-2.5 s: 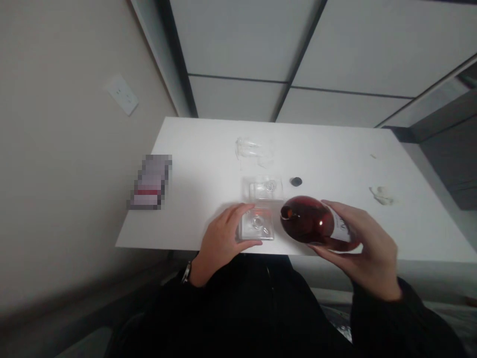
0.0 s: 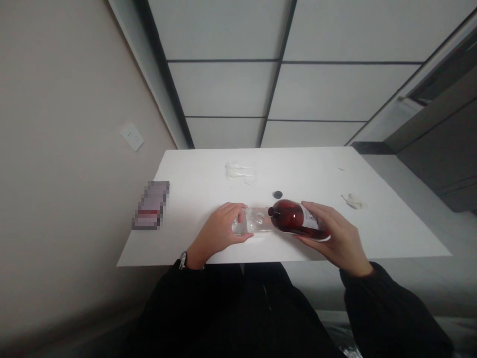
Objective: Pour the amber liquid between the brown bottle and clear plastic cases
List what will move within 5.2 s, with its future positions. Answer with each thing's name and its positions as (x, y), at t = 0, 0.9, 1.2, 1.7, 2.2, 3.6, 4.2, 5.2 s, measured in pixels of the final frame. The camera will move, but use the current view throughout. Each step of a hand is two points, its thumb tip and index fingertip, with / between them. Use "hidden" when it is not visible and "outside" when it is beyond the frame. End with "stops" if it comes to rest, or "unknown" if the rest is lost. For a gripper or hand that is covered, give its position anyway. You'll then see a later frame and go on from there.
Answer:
left hand: (249, 234)/(240, 225) (249, 235)/(242, 211) stops
right hand: (296, 231)/(300, 205) (299, 224)/(294, 200) (300, 220)/(293, 198) (303, 219)/(293, 198) (306, 217)/(292, 198) (309, 214)/(297, 200) (312, 213)/(297, 197) (312, 212)/(295, 194)

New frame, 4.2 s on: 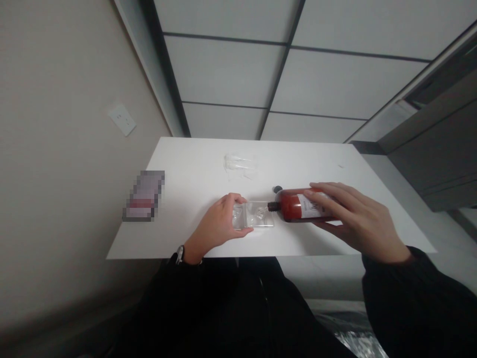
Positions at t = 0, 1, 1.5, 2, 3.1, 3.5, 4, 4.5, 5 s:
right hand: (317, 208)/(305, 191) (317, 207)/(304, 189) (319, 207)/(303, 189) (320, 206)/(304, 189) (322, 203)/(302, 185) (320, 202)/(300, 187) (321, 201)/(296, 188) (319, 201)/(293, 189) (315, 202)/(290, 189)

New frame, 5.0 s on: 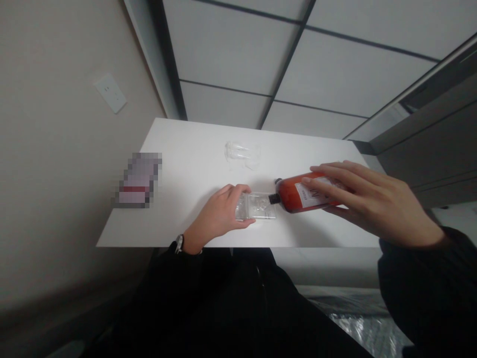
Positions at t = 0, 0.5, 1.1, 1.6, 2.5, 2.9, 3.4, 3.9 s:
brown bottle with white label: (303, 193) (297, 194) (295, 192) (294, 192) (318, 205) (323, 204) stops
crumpled white tissue: hidden hidden hidden hidden (367, 190) (367, 190) (356, 192) (361, 205)
left hand: (250, 218)/(250, 196) (250, 219)/(250, 195) (250, 220)/(249, 195) (250, 219)/(249, 195) (249, 222)/(253, 190) (262, 223)/(268, 186) (240, 214)/(232, 176) (241, 228)/(230, 180)
right hand: (323, 194)/(300, 180) (317, 194)/(296, 181) (323, 189)/(290, 182) (323, 190)/(285, 185) (307, 216)/(317, 194) (341, 222)/(348, 193) (350, 191)/(347, 187) (363, 199)/(368, 201)

